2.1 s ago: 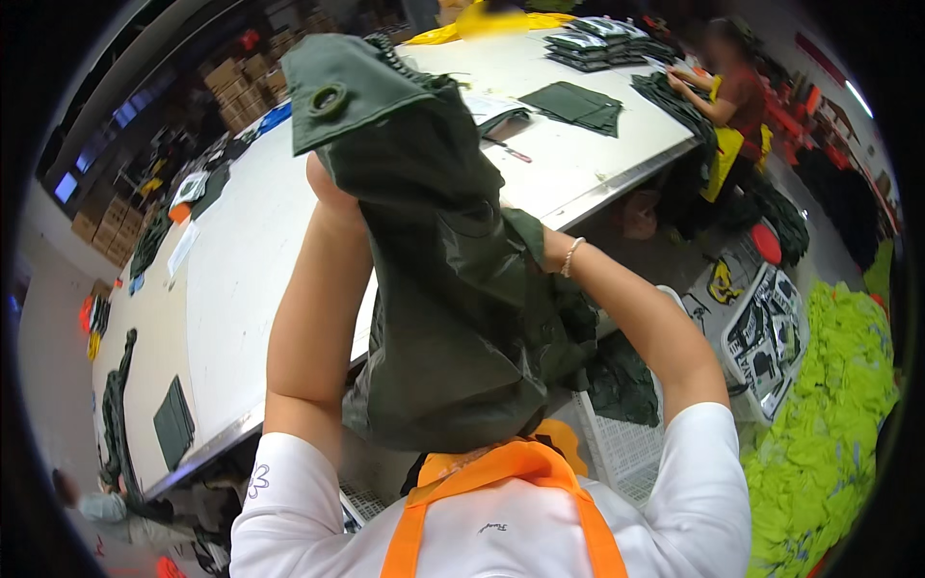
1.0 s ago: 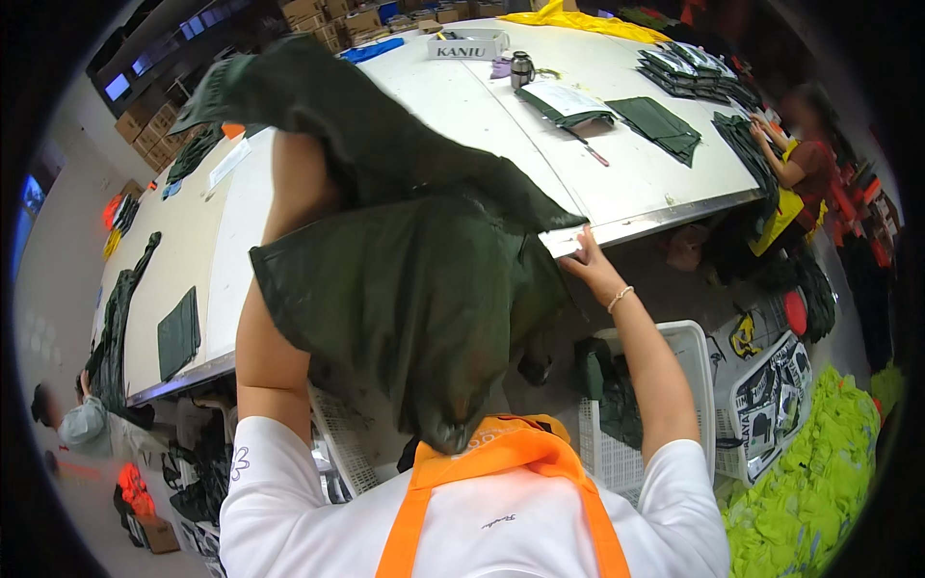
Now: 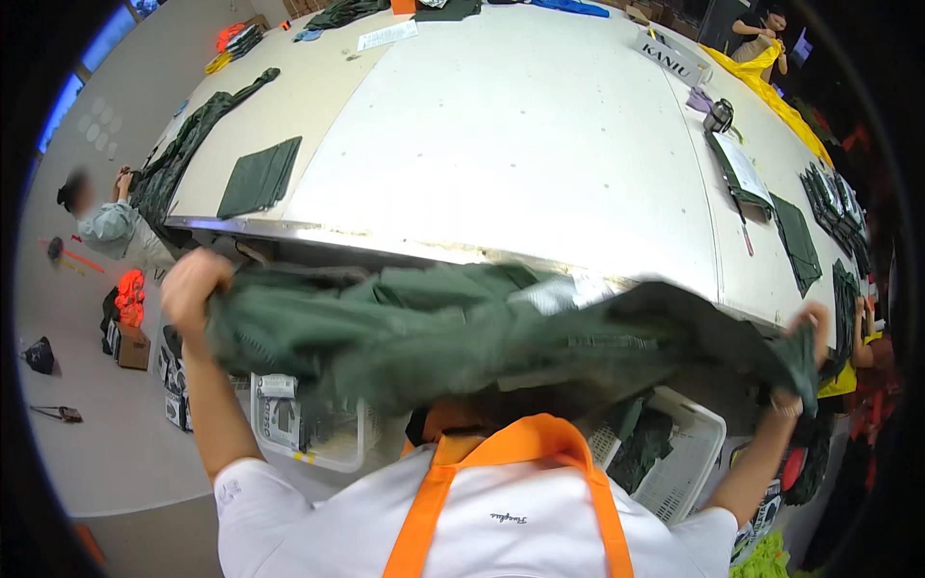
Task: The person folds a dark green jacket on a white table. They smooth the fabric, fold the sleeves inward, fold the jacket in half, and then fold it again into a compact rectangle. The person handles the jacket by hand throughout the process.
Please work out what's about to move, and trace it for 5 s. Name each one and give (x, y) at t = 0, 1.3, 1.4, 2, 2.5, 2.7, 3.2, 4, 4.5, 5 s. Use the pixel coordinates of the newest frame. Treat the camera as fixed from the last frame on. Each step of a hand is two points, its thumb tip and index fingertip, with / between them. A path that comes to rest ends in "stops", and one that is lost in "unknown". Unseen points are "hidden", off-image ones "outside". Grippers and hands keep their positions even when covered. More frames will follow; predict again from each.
dark green jacket: (484, 335) (538, 186) (537, 187) (525, 186) (519, 183) (517, 183) (533, 175) (525, 195) (531, 189) (556, 197)
left hand: (228, 273)/(217, 271) (446, 123)/(438, 122) (447, 132)/(442, 135) (533, 163)/(535, 169) (551, 161)/(556, 166) (567, 154)/(571, 155) (501, 132)/(504, 124) (559, 221)/(558, 215) (490, 153)/(482, 150) (551, 190)/(553, 163)
right hand: (800, 320)/(802, 313) (638, 136)/(649, 139) (645, 138)/(652, 145) (609, 172)/(608, 181) (550, 201)/(551, 207) (544, 209)/(545, 215) (618, 197)/(612, 183) (629, 166)/(637, 169) (560, 225)/(556, 215) (662, 194)/(660, 191)

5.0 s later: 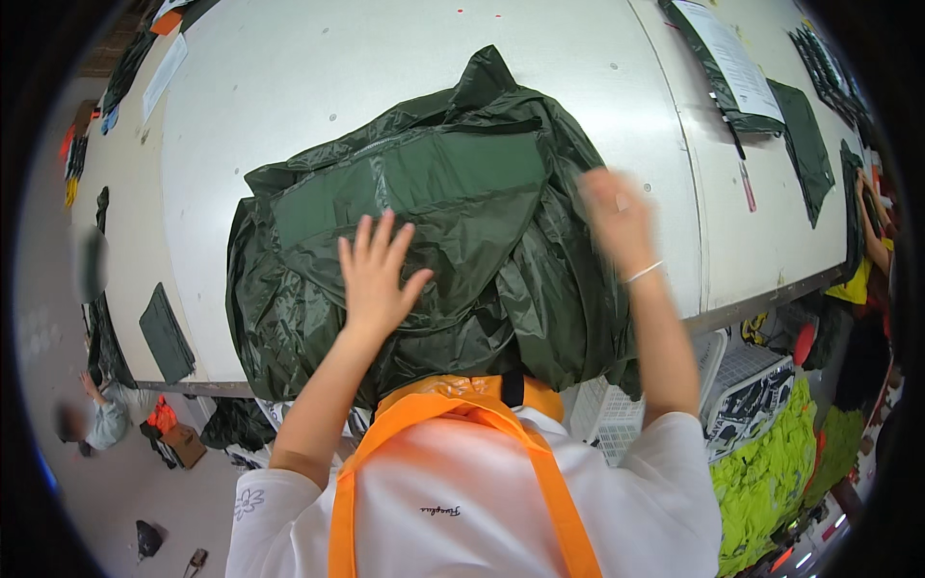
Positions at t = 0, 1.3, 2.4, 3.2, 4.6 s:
dark green jacket: (431, 253) (380, 261) (366, 257) (357, 269) (379, 273)
pink thread snips: (747, 186) (333, 153) (309, 165) (310, 180) (656, 204)
left hand: (415, 269)/(399, 226) (328, 170)/(318, 175) (318, 170)/(318, 173) (283, 208)/(277, 205) (335, 227)/(326, 206)
right hand: (604, 199)/(600, 188) (343, 158)/(353, 148) (329, 165)/(328, 156) (316, 186)/(316, 175) (427, 220)/(416, 206)

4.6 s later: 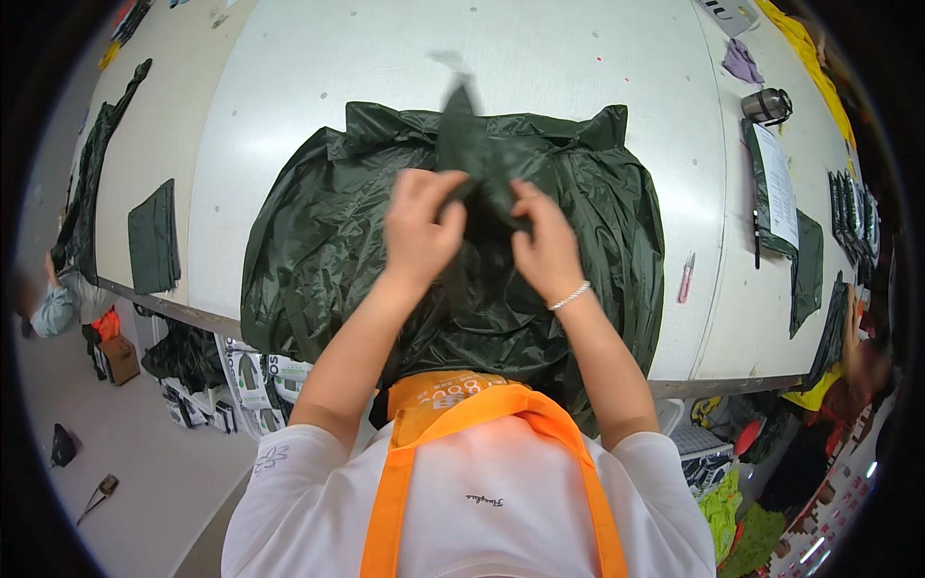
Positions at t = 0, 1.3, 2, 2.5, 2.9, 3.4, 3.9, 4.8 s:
left hand: (449, 201)/(456, 178) (481, 274)/(483, 255) (483, 237)/(481, 228) (481, 226)/(484, 213) (487, 200)/(481, 184) (453, 142)/(449, 129) (432, 117)/(431, 115) (532, 159)/(535, 122)
right hand: (528, 229)/(528, 214) (510, 254)/(522, 239) (493, 236)/(496, 229) (495, 215)/(499, 211) (497, 191)/(501, 181) (500, 157)/(504, 155) (491, 168)/(507, 155) (564, 148)/(561, 130)

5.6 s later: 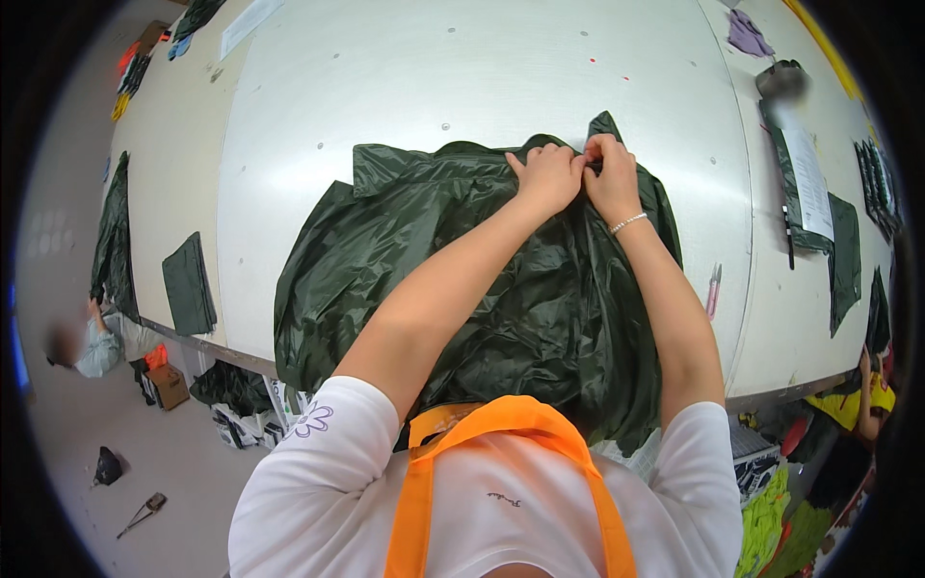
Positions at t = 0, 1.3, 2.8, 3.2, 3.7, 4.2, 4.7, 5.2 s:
dark green jacket: (491, 286) (479, 307) (410, 411) (411, 421) (407, 426) (408, 424) (410, 415) (411, 413)
pink thread snips: (713, 292) (724, 288) (312, 408) (277, 551) (266, 561) (275, 565) (260, 557) (261, 565)
left hand: (585, 159)/(568, 169) (390, 215)/(381, 212) (359, 296)/(349, 275) (366, 310)/(358, 292) (365, 323)/(357, 305) (367, 320)/(358, 300) (315, 284)/(335, 280) (322, 281)/(338, 277)
right hand: (587, 164)/(591, 148) (722, 280)/(722, 281) (429, 167)/(476, 145) (410, 319)/(427, 289) (403, 332)/(416, 306) (412, 325)/(425, 302) (387, 311)/(396, 284) (374, 302)/(381, 282)

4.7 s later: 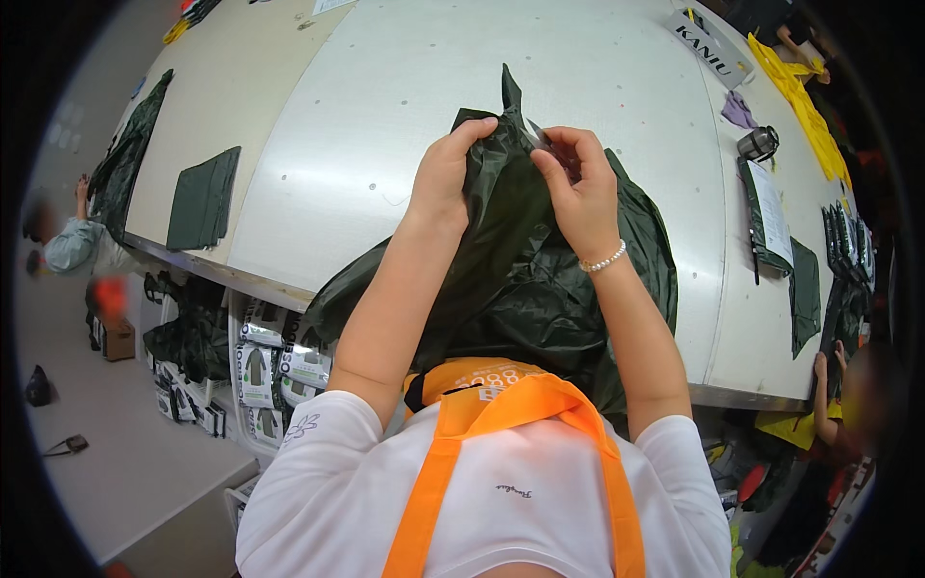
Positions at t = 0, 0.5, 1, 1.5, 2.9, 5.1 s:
dark green jacket: (506, 267) (505, 268) (503, 265) (529, 263) (632, 342) (512, 127)
pink thread snips: (546, 143) (547, 145) (543, 133) (544, 152) (744, 313) (744, 313)
left hand: (488, 122)/(499, 128) (490, 124)/(499, 129) (494, 122)/(506, 129) (465, 108)/(469, 118) (693, 392)/(679, 401) unknown
right hand: (536, 153)/(549, 138) (524, 149)/(538, 135) (540, 143)/(547, 125) (533, 168)/(541, 155) (633, 297)/(647, 259) unknown

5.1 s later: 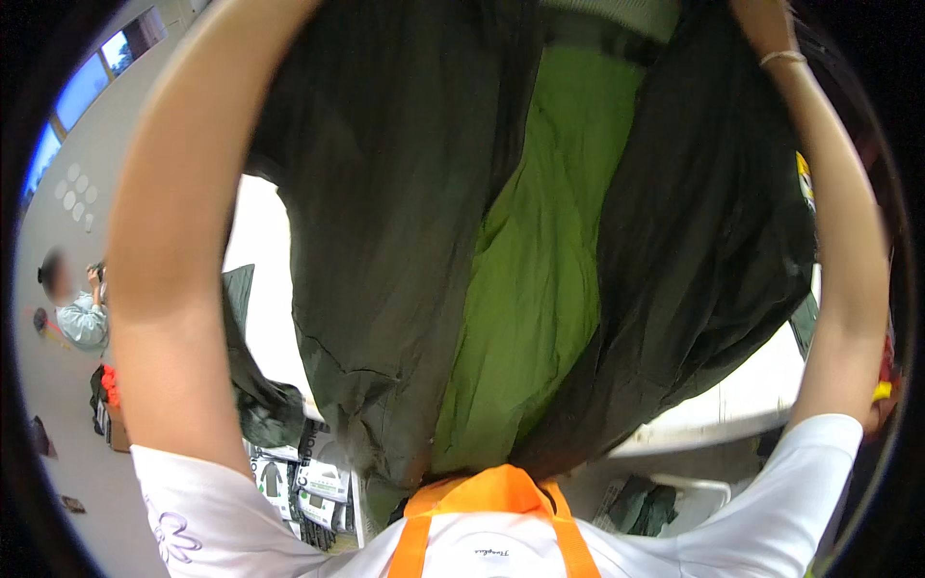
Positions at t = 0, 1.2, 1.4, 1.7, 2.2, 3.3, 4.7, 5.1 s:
dark green jacket: (513, 231) (500, 314) (503, 323) (502, 321) (518, 323) (534, 337) (532, 346) (533, 345)
left hand: outside (463, 366)/(441, 339) (454, 354)/(447, 355) (444, 369)/(444, 392) (457, 371)/(463, 373) (530, 384)/(531, 386) (517, 397)/(520, 402) (518, 406)/(518, 409)
right hand: outside (552, 365)/(559, 347) (482, 381)/(482, 375) (446, 368)/(453, 371) (513, 374)/(519, 369) (556, 396)/(559, 402) (528, 412)/(529, 415) (526, 412)/(526, 414)

